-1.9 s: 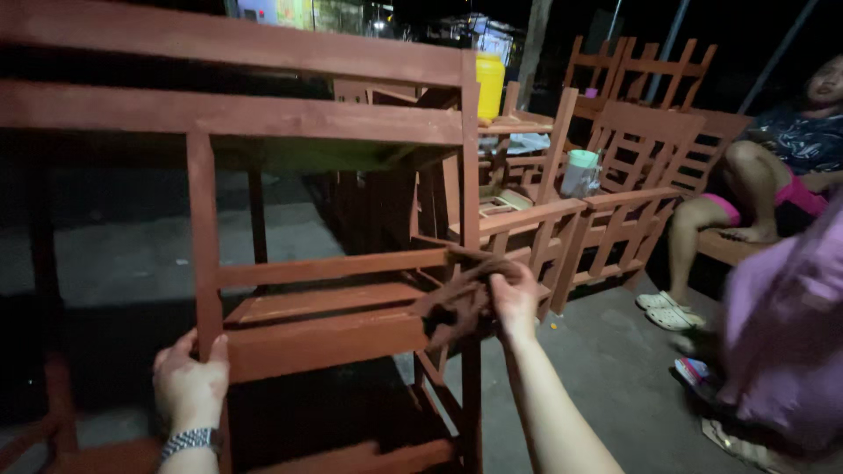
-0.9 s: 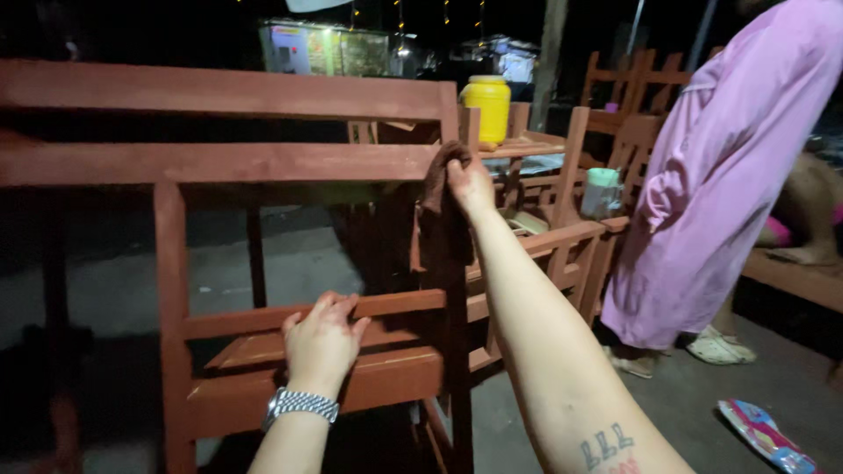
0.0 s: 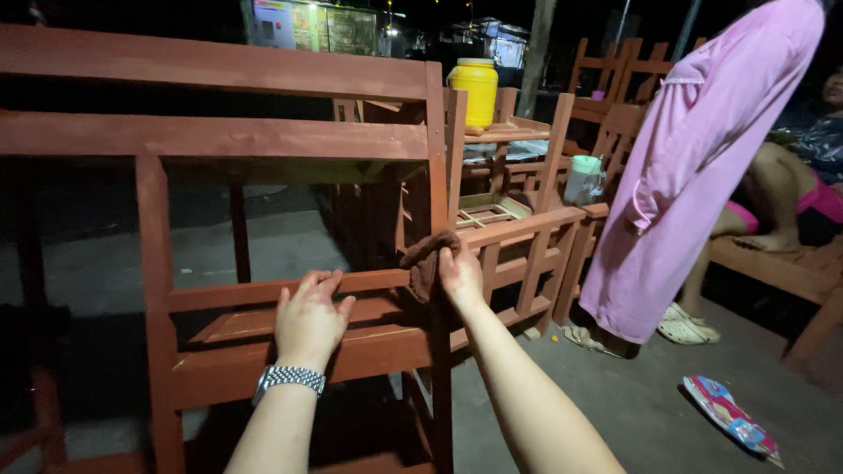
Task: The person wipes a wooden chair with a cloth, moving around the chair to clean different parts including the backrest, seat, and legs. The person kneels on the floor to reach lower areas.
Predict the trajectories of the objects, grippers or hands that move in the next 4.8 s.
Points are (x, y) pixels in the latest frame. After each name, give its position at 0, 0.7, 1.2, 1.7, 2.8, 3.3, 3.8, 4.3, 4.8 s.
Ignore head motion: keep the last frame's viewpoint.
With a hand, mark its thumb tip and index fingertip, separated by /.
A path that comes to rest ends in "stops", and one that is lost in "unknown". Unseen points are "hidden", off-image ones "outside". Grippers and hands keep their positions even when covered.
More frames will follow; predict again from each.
brown cloth: (425, 261) (421, 178) (440, 289) (430, 189) (267, 147) (365, 142) (331, 135) (167, 107) (329, 135)
left hand: (351, 299)/(337, 273) (345, 296)/(337, 276) (351, 297)/(345, 274) (348, 285)/(345, 274) (198, 272)/(170, 261) (202, 271)/(172, 257) (216, 264)/(195, 254) (211, 261)/(207, 249) (219, 269)/(189, 252)
right hand: (441, 241)/(450, 227) (430, 142)/(446, 129) (459, 253)/(465, 241) (457, 126)/(464, 119) (254, 150)/(276, 100) (351, 144)/(369, 98) (315, 143)/(325, 98) (182, 143)/(142, 94) (330, 155)/(329, 99)

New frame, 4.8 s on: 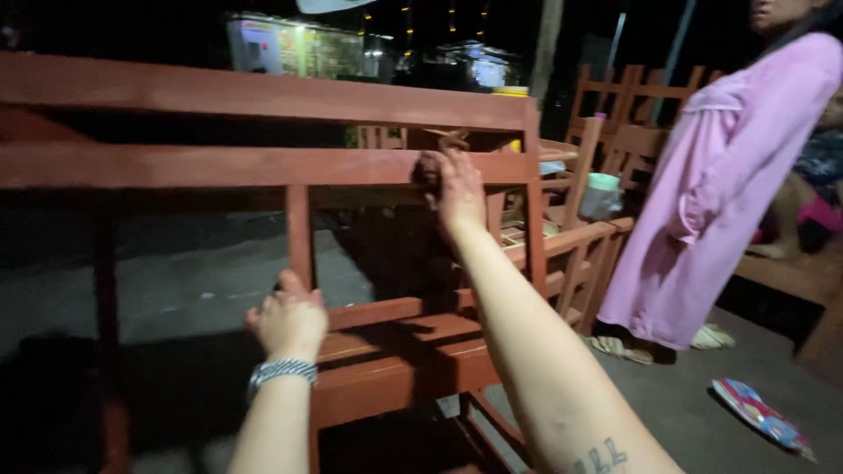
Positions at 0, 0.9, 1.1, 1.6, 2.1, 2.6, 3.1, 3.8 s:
brown cloth: (432, 169) (451, 265) (375, 251) (310, 195) (327, 306) (391, 439) (392, 365) outside
left hand: (317, 293)/(287, 278) (302, 315)/(281, 307) (312, 330)/(296, 307) (299, 353)/(300, 329) (277, 371)/(271, 347) (296, 408)/(294, 394) (271, 404)/(302, 402) (288, 455)/(296, 435)
right hand: (431, 186)/(435, 137) (487, 218)/(472, 224) (397, 197)/(402, 191) (281, 249)/(296, 182) (311, 367)/(300, 330) (403, 405)/(397, 368) (381, 391)/(397, 344) outside/(358, 459)

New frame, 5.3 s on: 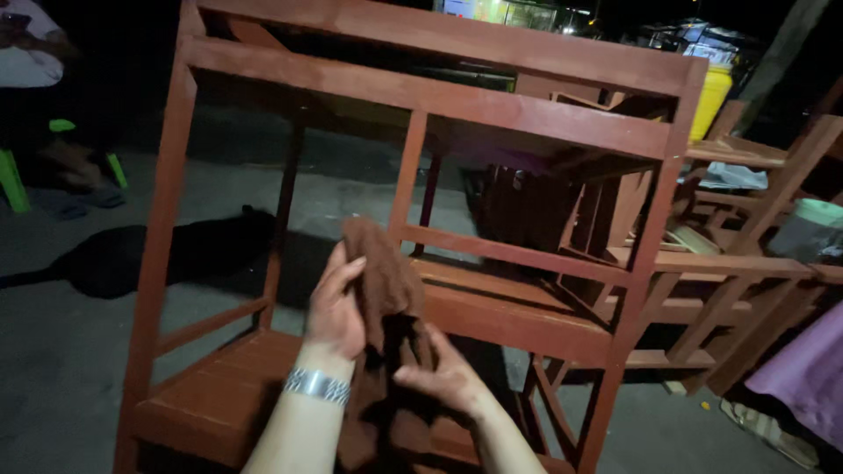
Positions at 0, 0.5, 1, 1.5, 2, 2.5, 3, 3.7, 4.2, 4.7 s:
brown cloth: (386, 316) (386, 283) (365, 187) (403, 120) (350, 84) (441, 95) (458, 92) (255, 58) (239, 63) (207, 207)
left hand: (355, 262)/(362, 227) (378, 230)/(394, 208) (358, 180)/(358, 158) (306, 141)/(305, 118) (296, 96)/(293, 117) (280, 85)/(289, 105) (249, 130)/(253, 126) (225, 163)/(223, 159) (192, 152)/(210, 159) (165, 182)/(202, 193)
right hand: (411, 358)/(423, 327) (447, 274)/(407, 251) (361, 188)/(382, 173) (393, 138)/(432, 109) (302, 108)/(315, 48) (427, 129)/(455, 73) (444, 111)/(480, 71) (252, 68)/(242, 21) (223, 103)/(213, 54) (193, 242)/(198, 207)

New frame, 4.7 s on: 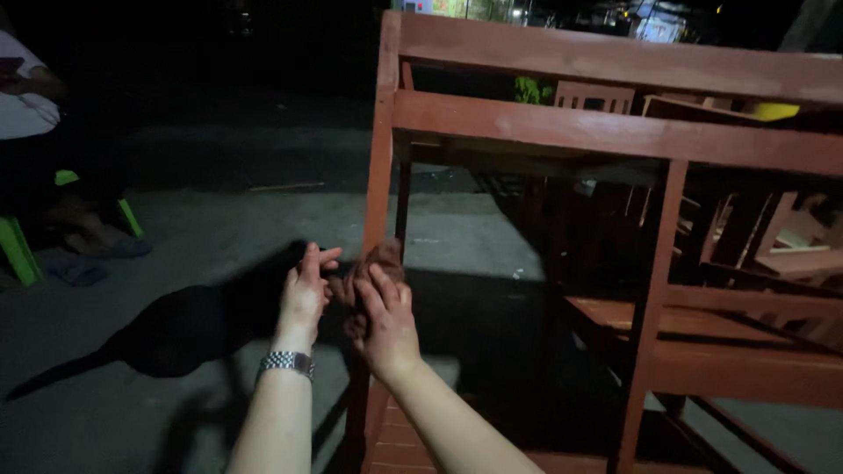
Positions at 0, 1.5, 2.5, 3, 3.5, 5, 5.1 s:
brown cloth: (371, 274) (407, 175) (384, 165) (371, 237) (362, 368) (362, 369) (357, 354)
left hand: (310, 249)/(337, 253) (364, 289)/(343, 282) (366, 288)/(347, 275) (311, 275)/(333, 275) (345, 330)/(349, 333) (319, 377)/(291, 351) (324, 359)/(288, 317)
right hand: (361, 317)/(365, 277) (401, 162)/(392, 170) (374, 149)/(389, 121) (357, 230)/(386, 203) (349, 376)/(376, 338) (436, 338)/(421, 338) (440, 331)/(427, 322)

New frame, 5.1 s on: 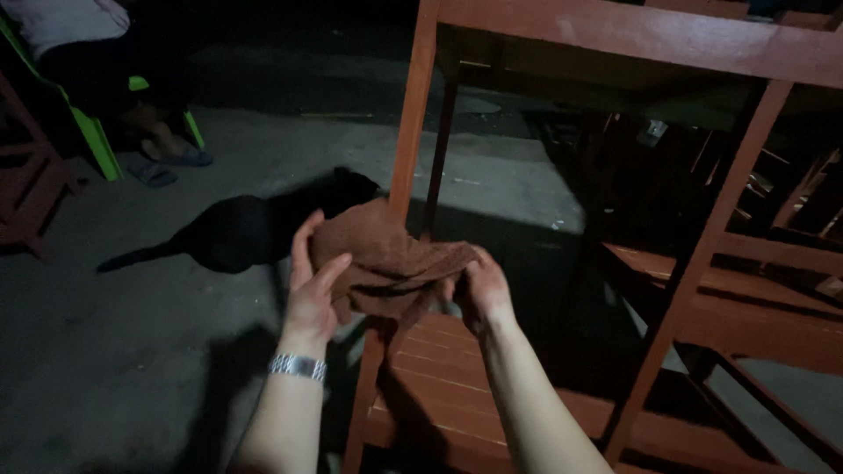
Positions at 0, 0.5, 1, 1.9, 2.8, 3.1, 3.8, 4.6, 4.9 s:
brown cloth: (382, 263) (402, 153) (406, 155) (399, 199) (373, 336) (371, 335) (387, 352) (659, 391) (629, 357)
left hand: (347, 257)/(318, 216) (389, 177)/(371, 136) (394, 196)/(385, 172) (380, 250)/(370, 220) (360, 368)/(354, 350) (361, 367)/(351, 347) (396, 397)/(378, 367) (600, 372)/(606, 353) (608, 369)/(593, 354)
right hand: (468, 256)/(457, 247) (388, 166)/(447, 133) (384, 167)/(418, 144) (383, 214)/(413, 193) (359, 354)/(389, 318) (361, 360)/(391, 316) (396, 372)/(408, 337) (654, 416)/(733, 391) (614, 374)/(676, 358)

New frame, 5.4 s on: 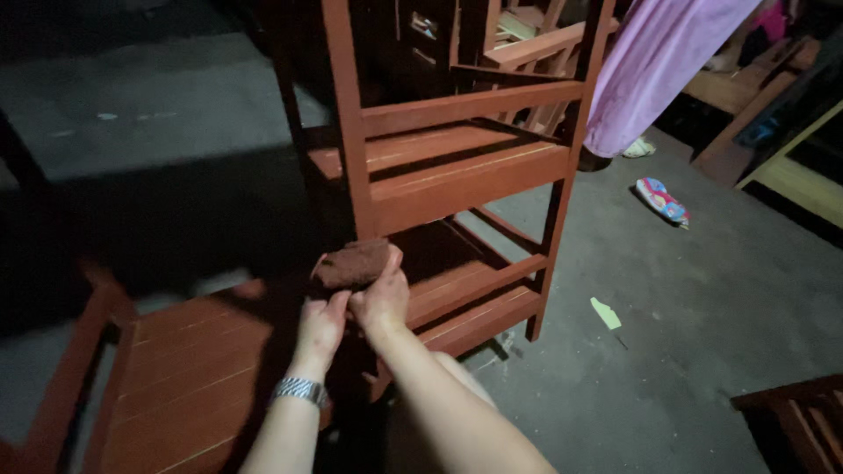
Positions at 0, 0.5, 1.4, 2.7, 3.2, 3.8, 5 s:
brown cloth: (353, 266) (344, 259) (358, 250) (416, 337) (182, 466) (371, 348) (257, 400)
left hand: (346, 288)/(337, 267) (347, 285)/(319, 254) (325, 291)/(313, 281) (103, 405)/(123, 389) (128, 438)/(141, 434) (136, 453)/(110, 447) (151, 468)/(144, 467)
right hand: (353, 277)/(383, 244) (345, 273)/(376, 237) (360, 270)/(368, 236) (425, 330)/(420, 306) outside/(177, 448) (375, 361)/(385, 332) (213, 427)/(236, 395)

